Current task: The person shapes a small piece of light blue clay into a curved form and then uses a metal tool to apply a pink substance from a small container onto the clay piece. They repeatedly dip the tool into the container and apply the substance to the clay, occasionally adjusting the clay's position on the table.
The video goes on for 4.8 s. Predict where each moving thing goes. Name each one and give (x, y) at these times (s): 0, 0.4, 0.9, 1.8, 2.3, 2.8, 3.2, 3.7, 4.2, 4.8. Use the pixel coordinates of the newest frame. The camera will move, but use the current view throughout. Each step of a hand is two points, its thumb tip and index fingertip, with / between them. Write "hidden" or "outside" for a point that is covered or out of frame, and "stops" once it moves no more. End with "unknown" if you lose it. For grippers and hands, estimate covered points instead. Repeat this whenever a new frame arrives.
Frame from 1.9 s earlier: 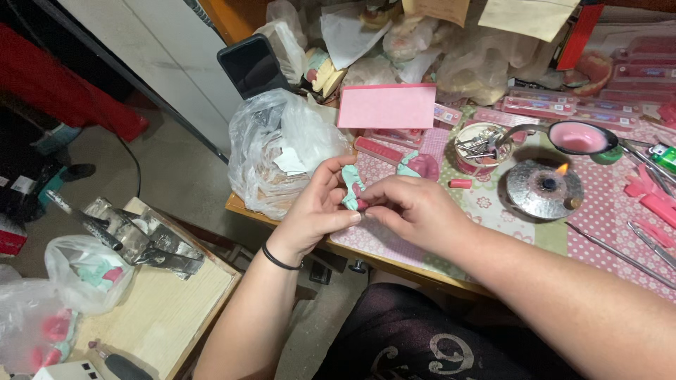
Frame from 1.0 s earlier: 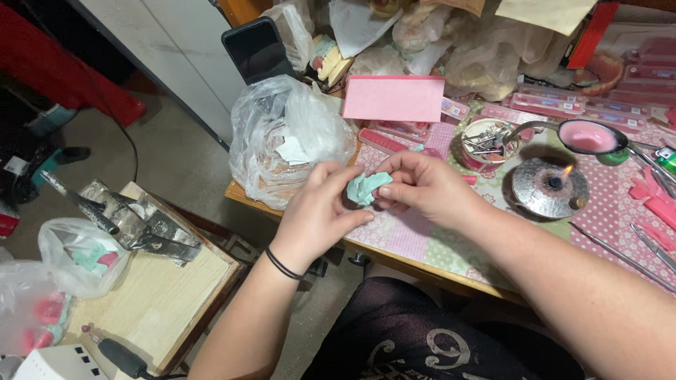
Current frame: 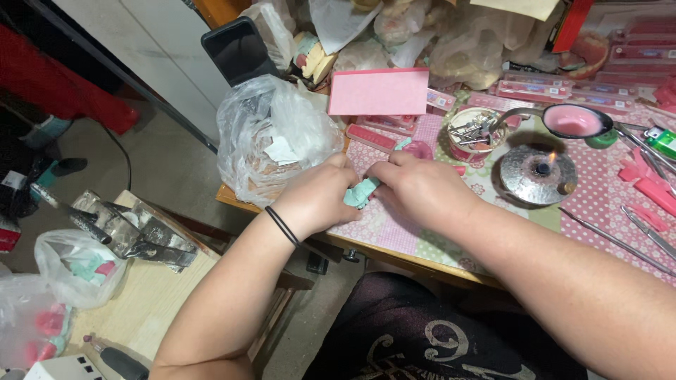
left hand: (360, 219)/(353, 191) (361, 224)/(354, 193) (360, 208)/(358, 197) (350, 202)/(363, 196) (350, 203)/(363, 197) (353, 206)/(363, 201) (351, 206)/(361, 195) (358, 209)/(368, 196) stops
right hand: (378, 194)/(375, 178) (387, 196)/(379, 180) (382, 194)/(372, 196) (395, 188)/(377, 195) (397, 192)/(375, 199) (397, 193)/(375, 196) (397, 178)/(382, 180) (405, 184)/(378, 189) (408, 186)/(382, 193) (405, 188)/(384, 195)

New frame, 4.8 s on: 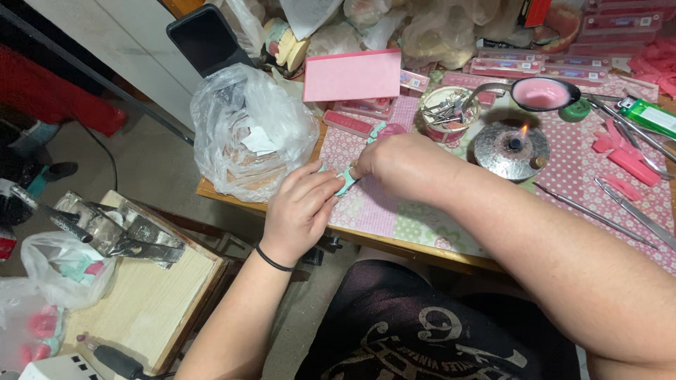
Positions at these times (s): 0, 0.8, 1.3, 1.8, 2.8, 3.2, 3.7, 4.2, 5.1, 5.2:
light blue horseshoe-shaped dental model with pink wax: (344, 180) (343, 180) (353, 174) (361, 172) (450, 198) (455, 198) (449, 159) (452, 145) (471, 136) (472, 138)
thin metal wax spatula: (594, 214) (594, 214) (594, 214) (594, 214) (594, 214) (594, 214) (591, 208) (604, 195) (600, 159) (598, 158)
left hand: (337, 193)/(346, 181) (350, 198)/(345, 180) (350, 182)/(349, 175) (335, 168)/(337, 153) (430, 236)/(433, 151) (460, 240)/(462, 174) (454, 203)/(450, 113) (458, 183)/(458, 117) (479, 166)/(483, 110) (477, 164)/(483, 112)
right hand: (383, 172)/(362, 180) (386, 169)/(354, 176) (380, 152)/(357, 150) (399, 133)/(373, 120) (474, 189)/(462, 160) (483, 184)/(497, 177) (607, 244)/(619, 238) (569, 217)/(569, 187) (604, 154)/(571, 149) (605, 155)/(570, 150)

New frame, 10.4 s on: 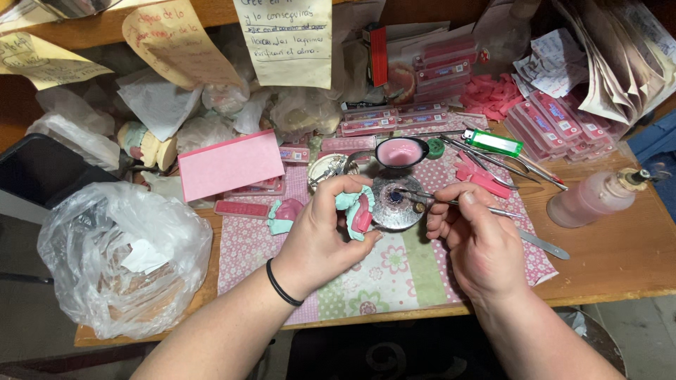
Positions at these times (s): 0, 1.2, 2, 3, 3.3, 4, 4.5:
thin metal wax spatula: (459, 204) (432, 228) (429, 235) (424, 239) (424, 242) (429, 240) (432, 230)
right hand: (466, 197)/(442, 194) (434, 229)/(408, 220) (430, 233)/(406, 230) (424, 240)/(400, 235) (423, 245)/(399, 239) (429, 241)/(404, 236) (434, 231)/(414, 222)

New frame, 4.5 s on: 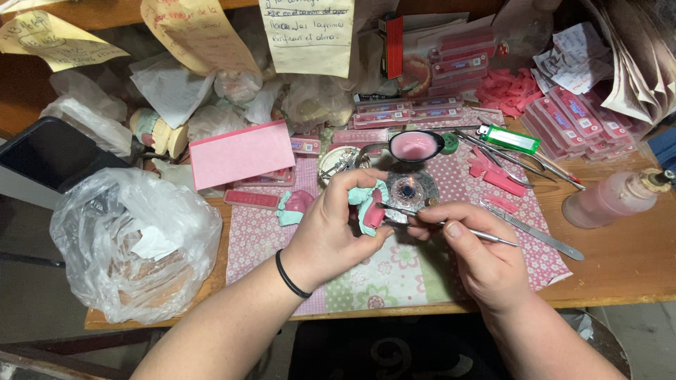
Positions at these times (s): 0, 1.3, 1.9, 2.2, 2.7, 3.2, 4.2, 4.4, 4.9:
thin metal wax spatula: (447, 225) (442, 235) (441, 236) (446, 227) (434, 235) (483, 200) (517, 179) (534, 184) (512, 258)
right hand: (449, 226)/(428, 216) (443, 235)/(420, 228) (441, 239)/(417, 229) (445, 228)/(423, 217) (434, 238)/(411, 230) (487, 197)/(458, 186) (504, 179)/(493, 165) (525, 183)/(514, 172) (512, 251)/(491, 248)

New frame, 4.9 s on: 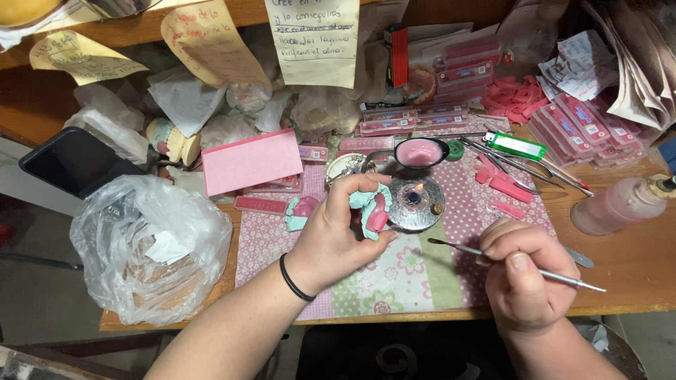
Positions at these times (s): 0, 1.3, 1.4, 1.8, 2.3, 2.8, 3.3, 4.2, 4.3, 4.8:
thin metal wax spatula: (514, 265) (516, 256) (516, 256) (516, 256) (516, 257) (516, 257) (515, 257) (515, 259) (515, 259) (510, 250)
right hand: (515, 259)/(494, 255) (517, 247)/(496, 243) (516, 248)/(495, 244) (516, 248)/(495, 244) (515, 248)/(495, 244) (515, 247)/(495, 244) (513, 249)/(495, 245) (514, 250)/(495, 245) (515, 250)/(494, 246) (504, 259)/(484, 228)

